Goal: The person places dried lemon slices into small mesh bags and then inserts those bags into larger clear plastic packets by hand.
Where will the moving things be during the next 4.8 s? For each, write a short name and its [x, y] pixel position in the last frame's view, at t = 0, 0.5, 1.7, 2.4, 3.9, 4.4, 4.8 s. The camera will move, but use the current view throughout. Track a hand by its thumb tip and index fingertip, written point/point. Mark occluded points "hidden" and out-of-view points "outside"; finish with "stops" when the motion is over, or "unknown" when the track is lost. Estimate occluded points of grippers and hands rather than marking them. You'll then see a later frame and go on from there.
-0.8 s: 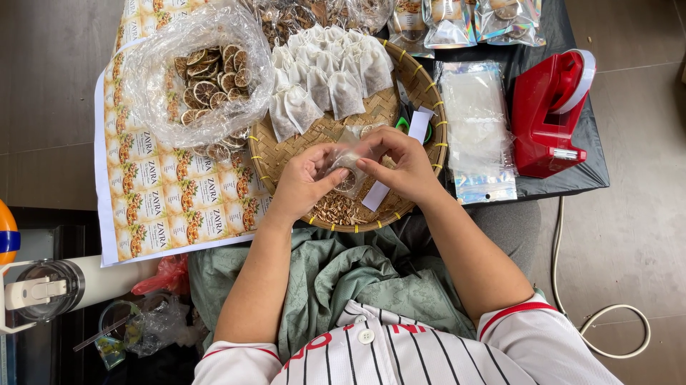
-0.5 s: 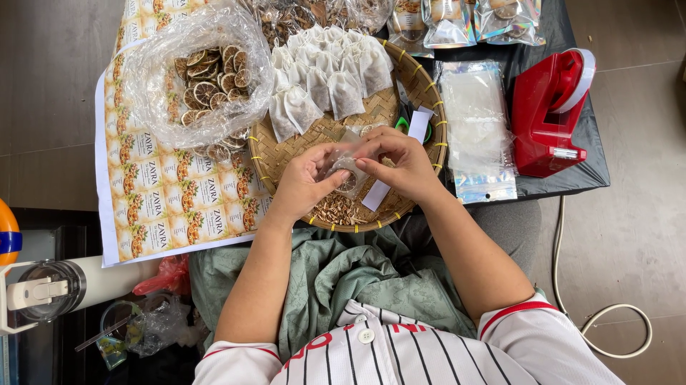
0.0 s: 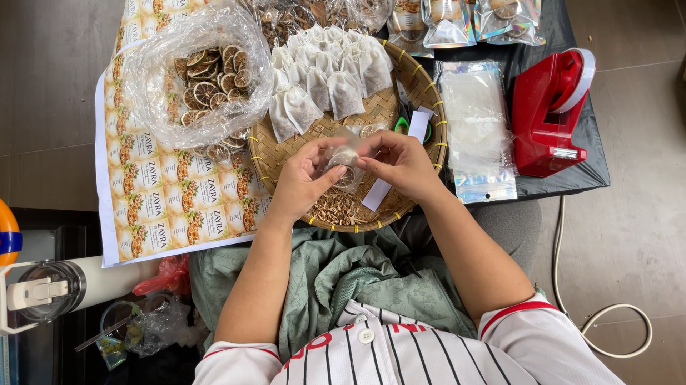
small clear packet with tea bag and lemon slice: [344, 169] [356, 147] [341, 163] stops
left hand: [346, 173]/[343, 142] [367, 180]/[346, 139] [347, 180]/[343, 147] [347, 175]/[345, 150] [343, 166]/[343, 151] [341, 164]/[346, 151] [338, 161]/[348, 147]
right hand: [353, 165]/[355, 156] [369, 141]/[374, 135] [349, 160]/[341, 147] [348, 163]/[339, 153] [355, 161]/[358, 137] [359, 157]/[353, 142] [361, 156]/[354, 138]

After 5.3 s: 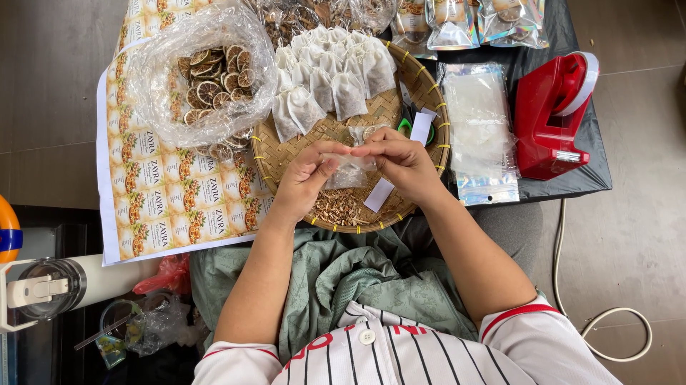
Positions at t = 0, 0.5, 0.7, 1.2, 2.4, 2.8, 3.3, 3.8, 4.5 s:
left hand: [333, 158]/[344, 148] [331, 157]/[337, 168] [329, 158]/[335, 168] [324, 156]/[325, 163] [344, 168]/[330, 143] [344, 165]/[338, 142] [310, 147]/[333, 137] [329, 160]/[332, 152] [335, 179]/[339, 147]
right hand: [365, 157]/[356, 149] [367, 157]/[356, 156] [366, 156]/[355, 160] [367, 155]/[354, 163] [360, 170]/[375, 169] [355, 170]/[360, 158] [358, 167]/[361, 159] [361, 168]/[363, 162] [358, 174]/[358, 164]

